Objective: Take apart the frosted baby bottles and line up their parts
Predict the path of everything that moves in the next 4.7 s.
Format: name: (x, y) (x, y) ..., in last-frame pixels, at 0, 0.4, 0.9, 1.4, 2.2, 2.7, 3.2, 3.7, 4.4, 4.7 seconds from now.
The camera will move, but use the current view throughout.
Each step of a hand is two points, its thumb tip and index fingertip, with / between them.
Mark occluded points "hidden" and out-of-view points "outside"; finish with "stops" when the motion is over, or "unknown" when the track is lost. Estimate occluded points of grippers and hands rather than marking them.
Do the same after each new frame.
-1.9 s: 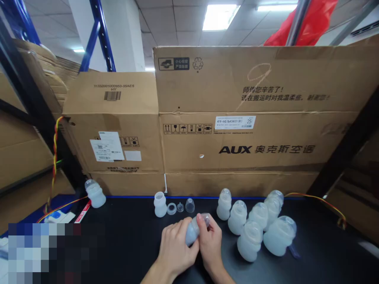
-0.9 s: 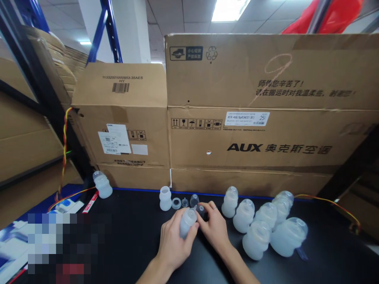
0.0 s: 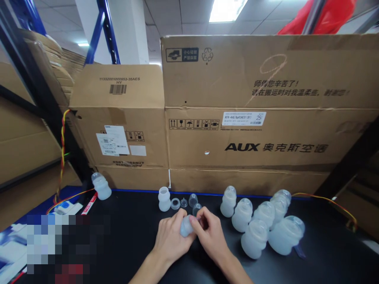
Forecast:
frosted baby bottle body: (185, 228) (183, 223) (183, 221) (173, 221) (160, 214) (160, 212) stops
frosted screw ring: (190, 222) (189, 218) (191, 214) (199, 206) (183, 234) (186, 238) (189, 227) (190, 223) (193, 227) (186, 222)
clear silicone nipple: (194, 213) (194, 214) (196, 212) (204, 206) (187, 232) (188, 236) (189, 222) (194, 219) (215, 202) (196, 213)
left hand: (191, 226)/(188, 220) (189, 223)/(185, 206) (189, 223)/(186, 213) (177, 217)/(176, 210) (164, 213)/(160, 202) (164, 210)/(159, 196) (181, 225)/(186, 220) (192, 227)/(195, 221) (194, 231)/(195, 223) (186, 225)/(186, 223)
right hand: (191, 218)/(197, 225) (194, 220)/(190, 210) (199, 212)/(195, 210) (205, 204)/(201, 202) (187, 236)/(181, 232) (185, 244)/(180, 235) (192, 224)/(188, 223) (194, 218)/(190, 221) (214, 203)/(212, 203) (195, 216)/(194, 214)

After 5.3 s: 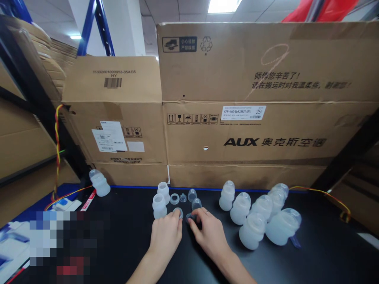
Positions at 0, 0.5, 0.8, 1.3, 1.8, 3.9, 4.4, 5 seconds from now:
frosted screw ring: (178, 214) (176, 209) (175, 207) stops
clear silicone nipple: (189, 218) (189, 216) (189, 217) (184, 206) stops
frosted baby bottle body: (251, 234) (251, 234) (251, 234) (251, 234) (251, 234) (251, 234) (251, 234) (233, 237)
clear dome bottle cap: (256, 220) (256, 220) (256, 220) (256, 220) (256, 220) (256, 220) (256, 220) (225, 224)
frosted screw ring: (255, 225) (255, 225) (255, 225) (255, 225) (255, 225) (255, 225) (255, 225) (228, 229)
left hand: (178, 219)/(179, 219) (176, 217)/(174, 210) (178, 217)/(177, 209) (178, 219)/(179, 211) (178, 221)/(179, 208) (196, 238)/(197, 236) stops
right hand: (193, 220)/(192, 219) (192, 218)/(189, 219) (192, 217)/(191, 219) (187, 206)/(185, 206) (186, 206)/(184, 206) (201, 210)/(197, 201) (204, 222)/(198, 211) unknown

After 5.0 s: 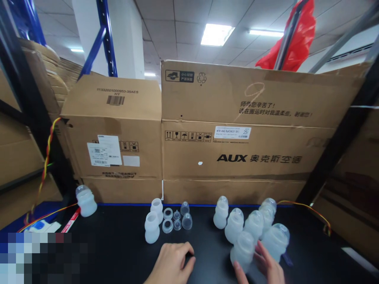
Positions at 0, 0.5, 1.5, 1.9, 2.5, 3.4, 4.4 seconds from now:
frosted baby bottle body: (229, 257) (216, 261) (204, 262) (210, 253) (202, 272) (221, 251) (212, 259)
clear dome bottle cap: (221, 243) (200, 247) (189, 259) (193, 249) (188, 268) (171, 250) (194, 232)
frosted screw ring: (224, 248) (206, 252) (195, 259) (201, 251) (194, 269) (213, 242) (202, 251)
clear silicone nipple: hidden hidden hidden hidden hidden (209, 235) (198, 247)
left hand: (189, 260)/(193, 259) (199, 277)/(195, 234) (191, 242)/(189, 275) (196, 260)/(198, 243) (181, 276)/(191, 261) (177, 254)/(172, 239) (201, 246)/(206, 244)

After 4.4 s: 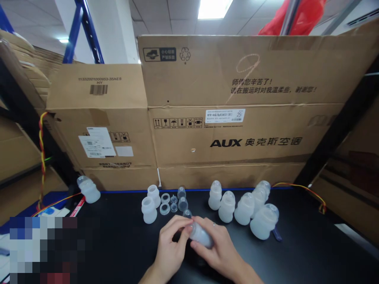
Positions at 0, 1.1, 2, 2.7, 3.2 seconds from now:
frosted baby bottle body: (203, 237) (197, 239) (199, 233) (194, 232) (196, 231)
frosted screw ring: (193, 231) (188, 238) (191, 228) (180, 233) (168, 220)
clear silicone nipple: (188, 228) (175, 216) stops
left hand: (190, 227)/(194, 226) (174, 217)/(177, 211) (179, 216)/(179, 205) (179, 217)/(179, 239) (168, 225)/(165, 215)
right hand: (193, 245)/(191, 220) (190, 250)/(185, 228) (192, 240)/(190, 219) (191, 239)/(189, 224) (192, 237)/(195, 219)

